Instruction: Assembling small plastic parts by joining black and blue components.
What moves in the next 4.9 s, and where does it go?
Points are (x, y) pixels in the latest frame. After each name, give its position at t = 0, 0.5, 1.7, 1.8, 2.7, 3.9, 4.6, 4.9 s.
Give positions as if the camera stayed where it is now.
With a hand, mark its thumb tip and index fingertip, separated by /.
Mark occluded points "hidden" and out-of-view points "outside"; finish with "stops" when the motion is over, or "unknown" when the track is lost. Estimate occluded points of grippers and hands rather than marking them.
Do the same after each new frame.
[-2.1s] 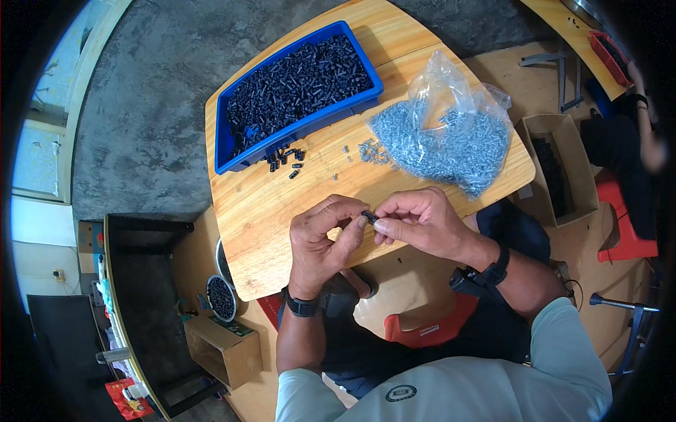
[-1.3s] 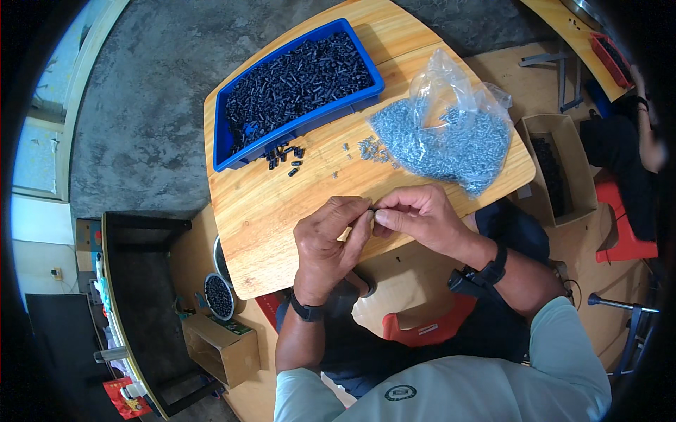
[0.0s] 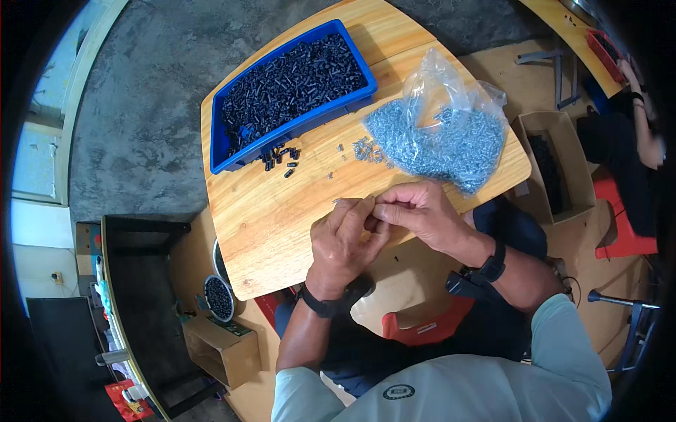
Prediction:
small black plastic assembly: (372, 218) (372, 213) (373, 226) (372, 231) (358, 306) hidden hidden hidden
small black plastic shell: (288, 173) (288, 173) (288, 173) (288, 173) (288, 173) (288, 173) (299, 178) (358, 236)
left hand: (380, 218)/(371, 199) (383, 222)/(375, 200) (389, 232)/(379, 208) (385, 240)/(376, 217) (366, 308)/(352, 298) (269, 210)/(269, 206) (298, 183)/(295, 180) (348, 238)/(346, 235)
right hand: (378, 210)/(369, 212) (379, 217)/(372, 226) (380, 226)/(371, 233) (378, 233)/(372, 242) (390, 286)/(384, 291) (391, 253)/(384, 262) (377, 242)/(367, 247) (369, 235)/(356, 219)

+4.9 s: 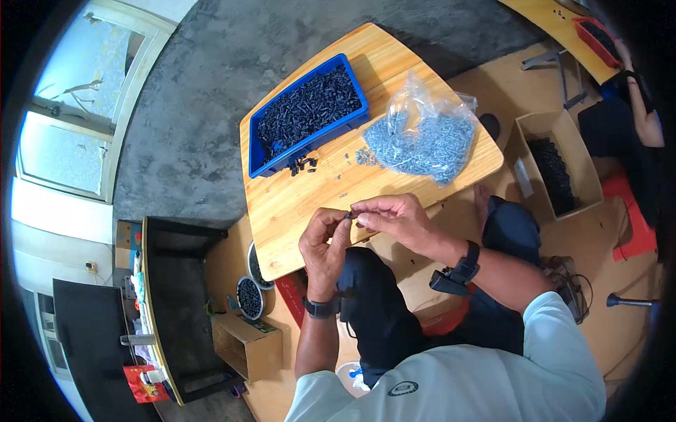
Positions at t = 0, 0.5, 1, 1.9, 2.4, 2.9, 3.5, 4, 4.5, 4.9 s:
small black plastic shell: (350, 215) (366, 232) (368, 230) hidden hidden hidden (364, 341) (375, 365) (375, 373) (378, 370)
small black plastic piece: hidden hidden hidden hidden (317, 212) (350, 284) (356, 343) (369, 368) stops
left hand: (346, 220)/(345, 218) (368, 239)/(365, 226) (368, 235)/(365, 224) (298, 170)/(296, 171) (312, 214)/(315, 213) (353, 278)/(350, 277) (366, 332)/(362, 327) (379, 355)/(377, 351) (378, 359)/(374, 353) (375, 358)/(378, 350)
right hand: (361, 218)/(354, 208) (371, 226)/(366, 227) (373, 226)/(369, 232) (364, 230)/(365, 236) (366, 230)/(363, 233) (373, 286)/(362, 276) (378, 338)/(370, 329) (385, 356)/(379, 351) (384, 367)/(383, 359) (386, 363)/(383, 356)

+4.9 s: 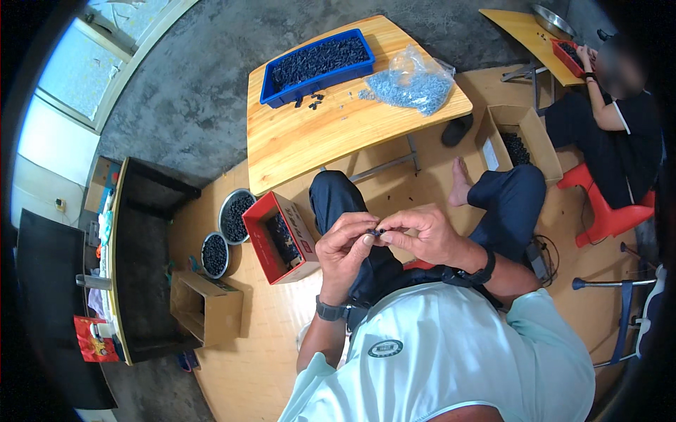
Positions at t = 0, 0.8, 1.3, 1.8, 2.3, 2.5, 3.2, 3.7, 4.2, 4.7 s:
small black plastic shell: (380, 232) hidden hidden hidden hidden hidden hidden (385, 180) (391, 194) (386, 202)
small black plastic piece: (373, 232) (342, 151) (331, 123) stops
left hand: (372, 235)/(375, 225) (322, 140)/(320, 138) (335, 105)/(332, 106) (345, 106)/(337, 109) (349, 112)/(342, 115) (361, 128)/(355, 128) (379, 153)/(377, 148) (381, 174)/(381, 169) (378, 192)/(379, 190) (379, 203)/(381, 202)
right hand: (384, 236)/(380, 231) (378, 166)/(374, 169) (376, 167)/(373, 171) (382, 163)/(379, 165) (381, 155)/(377, 159) (380, 156)/(374, 157) (385, 152)/(380, 155) (389, 185)/(386, 181) (395, 200)/(390, 194) (391, 208)/(387, 200)

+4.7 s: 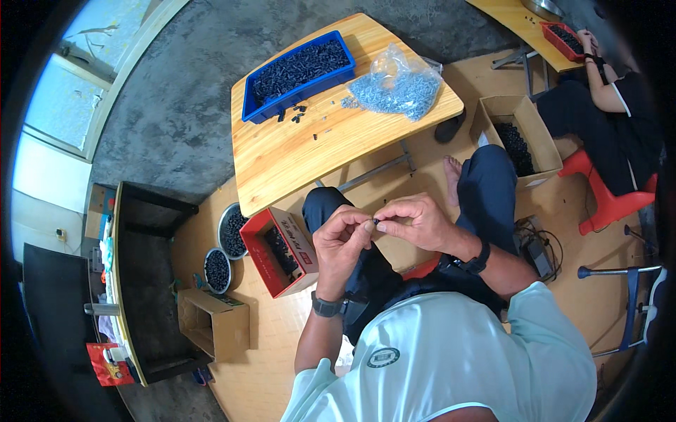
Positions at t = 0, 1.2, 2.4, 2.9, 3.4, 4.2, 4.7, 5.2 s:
small black plastic shell: (376, 222) hidden (398, 188) (384, 198) (375, 224) (381, 239) stops
small black plastic piece: (315, 137) (315, 137) hidden hidden (372, 224) (374, 240) stops
left hand: (369, 224)/(370, 222) (386, 235)/(380, 224) (311, 142)/(311, 142) (354, 179)/(357, 175) (367, 223)/(369, 217) (375, 243)/(376, 232) (371, 241)/(373, 236) (375, 248)/(375, 238)
right hand: (381, 228)/(377, 219) (385, 228)/(380, 232) (400, 193)/(399, 190) (390, 197)/(382, 199) (382, 223)/(374, 224) (386, 242)/(380, 241) stops

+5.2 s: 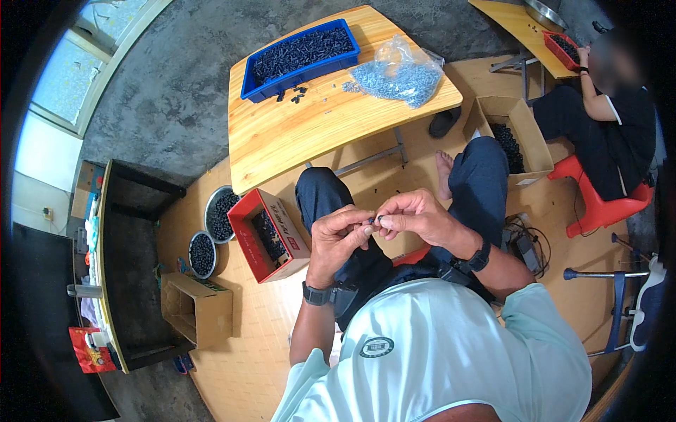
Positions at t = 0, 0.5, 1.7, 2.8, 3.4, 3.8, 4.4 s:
left hand: (371, 227)/(372, 217) (360, 222)/(365, 216) (372, 226)/(375, 219) (386, 223)/(380, 207) (391, 230)/(386, 213) (390, 223)/(387, 204) (392, 226)/(388, 207)
right hand: (385, 219)/(375, 220) (385, 223)/(376, 224) (383, 230)/(378, 232) (385, 217)/(382, 226) stops

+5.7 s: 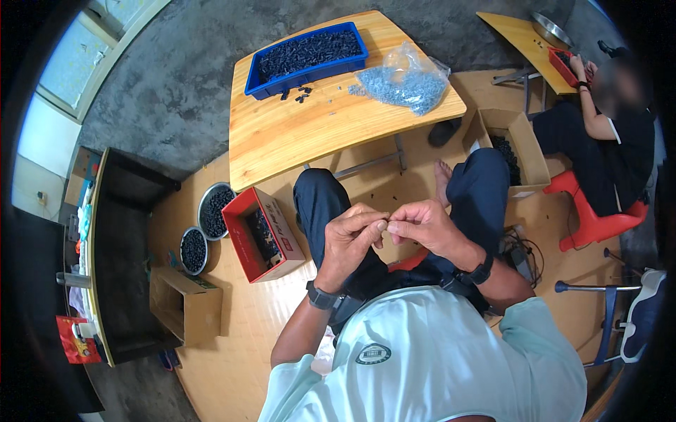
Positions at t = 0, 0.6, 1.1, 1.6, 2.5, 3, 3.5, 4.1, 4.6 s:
left hand: (384, 224)/(388, 218) (390, 229)/(384, 213) (390, 234)/(380, 222) (392, 229)/(377, 224) (374, 98)/(365, 91) (379, 110)/(368, 102) (371, 113)/(365, 105) stops
right hand: (390, 227)/(387, 230) (388, 222)/(384, 227) (385, 228)/(379, 231) (386, 223)/(385, 229) (369, 92)/(366, 100) (371, 99)/(370, 107) (367, 101)/(363, 108) stops

